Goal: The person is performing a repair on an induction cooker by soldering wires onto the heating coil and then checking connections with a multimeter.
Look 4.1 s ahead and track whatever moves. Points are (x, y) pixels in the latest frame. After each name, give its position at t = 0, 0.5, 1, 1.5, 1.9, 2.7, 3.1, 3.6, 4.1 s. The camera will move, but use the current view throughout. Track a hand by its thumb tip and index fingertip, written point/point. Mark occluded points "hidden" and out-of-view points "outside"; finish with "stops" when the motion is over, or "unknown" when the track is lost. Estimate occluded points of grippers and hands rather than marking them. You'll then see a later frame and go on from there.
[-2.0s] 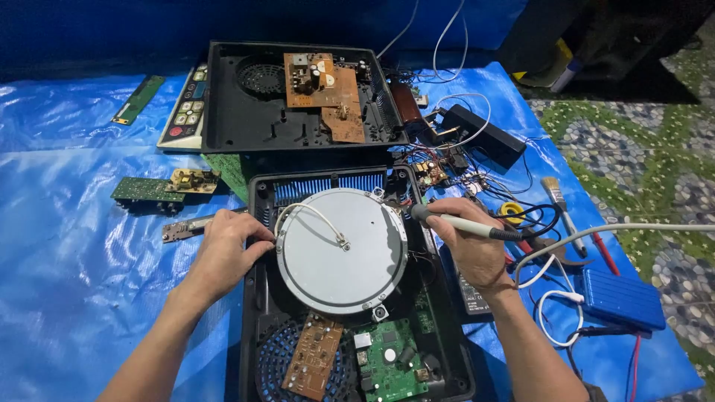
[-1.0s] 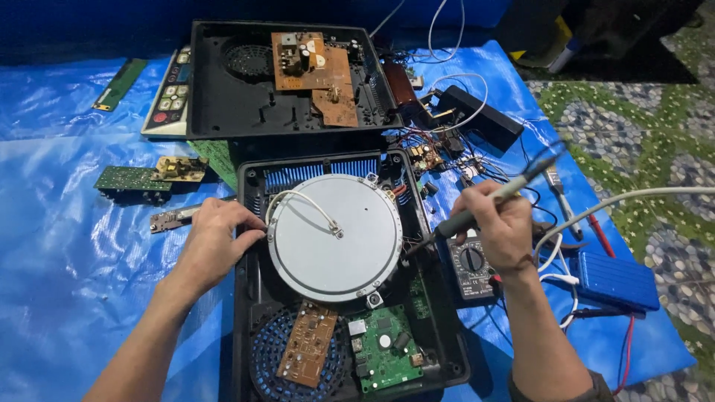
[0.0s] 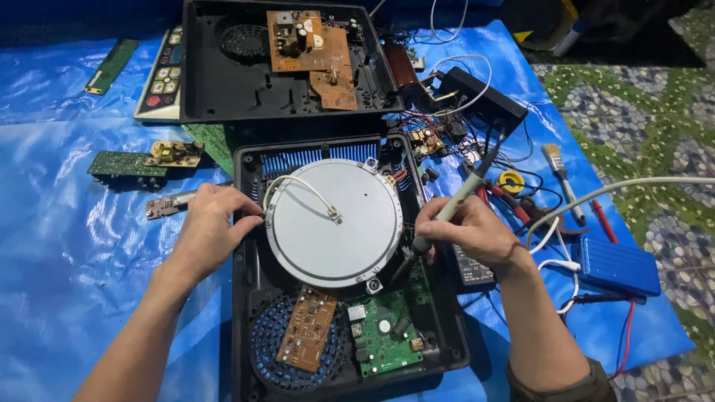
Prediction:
grey soldering iron: (445, 213) (441, 217) (441, 217) (438, 218) (456, 211) (564, 209) (563, 204) stops
right hand: (415, 228)/(415, 232) (408, 242)/(408, 241) (411, 244)/(411, 245) (405, 244)/(403, 243) (426, 228)/(424, 229) (542, 201)/(542, 208) (526, 198)/(558, 182) (434, 217)/(441, 220) (436, 222)/(434, 217)

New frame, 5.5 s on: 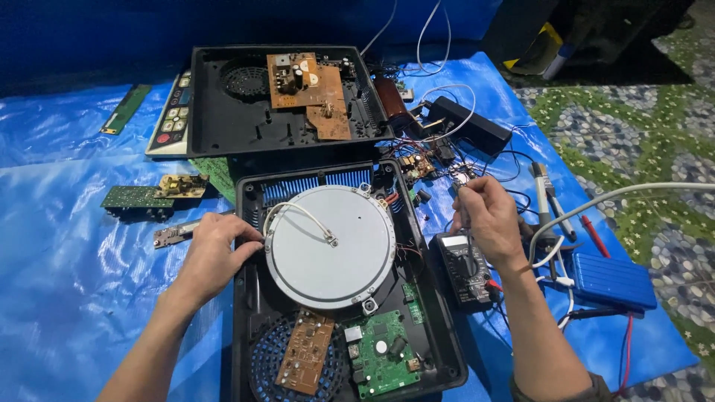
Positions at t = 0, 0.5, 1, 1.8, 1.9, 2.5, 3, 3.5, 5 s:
clear-handled tester screwdriver: (466, 223) (428, 229) (427, 231) (426, 225) (426, 225) (434, 218) (435, 221) (437, 222) (377, 206)
right hand: (462, 190)/(458, 192) (413, 241)/(414, 230) (418, 241)/(417, 239) (417, 236)/(421, 237) (418, 235)/(423, 236) (417, 224)/(429, 231) (419, 227)/(426, 235) (423, 230)/(423, 231) (365, 211)/(370, 204)

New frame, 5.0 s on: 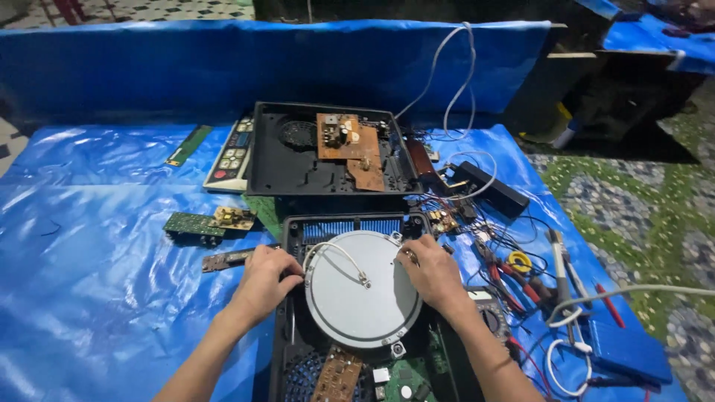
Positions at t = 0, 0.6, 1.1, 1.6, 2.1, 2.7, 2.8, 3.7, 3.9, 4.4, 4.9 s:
clear-handled tester screwdriver: (410, 256) (412, 256) (415, 256) (420, 255) (439, 237) hidden hidden (441, 300) (432, 304) (430, 305) (436, 301)
left hand: (299, 282)/(298, 274) (304, 283)/(304, 258) (299, 287)/(298, 275) (302, 281)/(298, 247) (294, 271)/(285, 246) (300, 268)/(290, 242) (299, 267)/(289, 241) (305, 282)/(309, 268) (304, 283)/(308, 270) (303, 286)/(305, 275) (301, 283)/(305, 276)
right hand: (399, 259)/(404, 252) (401, 256)/(406, 252) (402, 254)/(408, 251) (408, 251)/(413, 248) (427, 254)/(435, 241) (433, 258)/(438, 244) (434, 258)/(438, 245) (492, 274)/(438, 290) (476, 276)/(425, 292) (459, 276)/(421, 295) (476, 273)/(430, 289)

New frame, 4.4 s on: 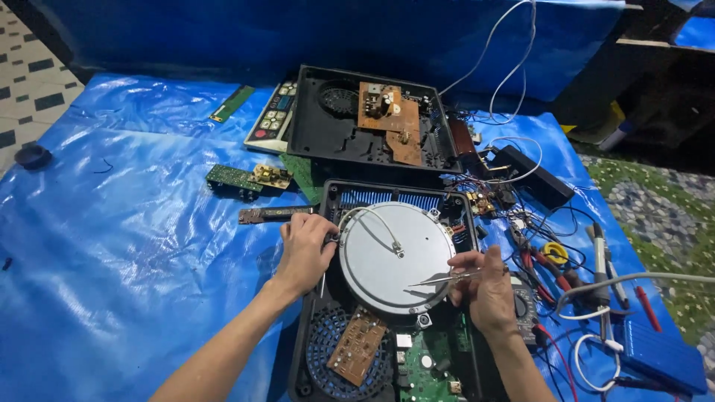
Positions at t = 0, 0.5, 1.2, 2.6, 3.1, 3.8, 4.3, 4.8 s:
clear-handled tester screwdriver: (460, 276) (465, 274) (470, 273) (481, 268) (484, 266) (474, 270) (454, 307) (416, 321)
left hand: (333, 244)/(336, 233) (331, 241)/(335, 235) (356, 311)/(342, 319) (356, 317)/(349, 324) (357, 317)/(348, 326) (346, 323)/(331, 324) (344, 330)/(333, 315) (345, 332)/(333, 316)
right hand: (497, 249)/(452, 265) (512, 250)/(459, 262) (508, 250)/(462, 263) (527, 250)/(477, 259) (535, 251)/(483, 257) (518, 249)/(470, 256) (433, 307)/(427, 303) (401, 334)/(396, 317)

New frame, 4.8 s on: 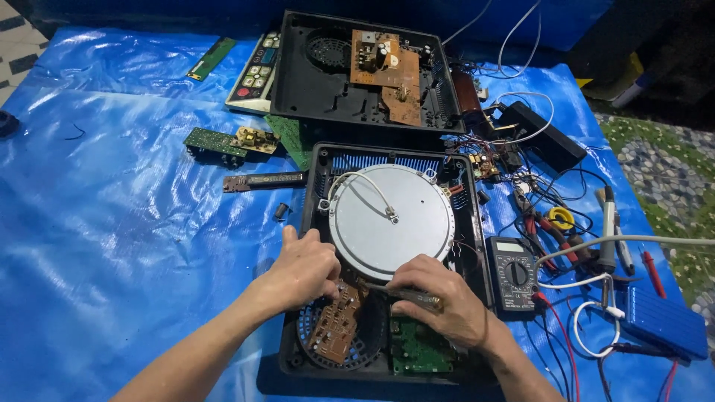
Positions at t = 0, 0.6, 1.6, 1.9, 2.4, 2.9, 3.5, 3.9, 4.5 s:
right hand: (392, 308)/(388, 290) (382, 303)/(376, 287) (380, 309)/(372, 290) (381, 307)/(372, 289) (387, 296)/(382, 285) (385, 305)/(377, 294) stops

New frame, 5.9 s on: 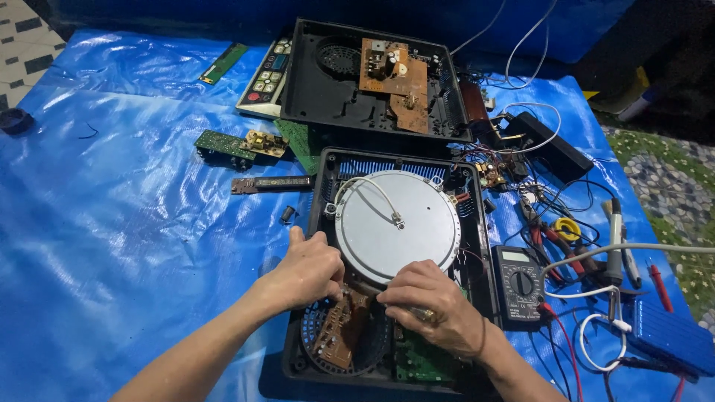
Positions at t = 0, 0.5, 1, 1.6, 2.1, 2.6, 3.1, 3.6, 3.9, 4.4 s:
clear-handled tester screwdriver: (409, 308) (402, 316) (397, 319) (414, 302) stops
right hand: (387, 311)/(381, 300) (383, 322)/(376, 311) (376, 325)/(369, 314) (397, 301)/(390, 297) (391, 306)/(386, 297) (395, 304)/(388, 293) (393, 303)/(388, 291) (391, 306)/(385, 290) (393, 304)/(388, 294) (393, 304)/(389, 294)

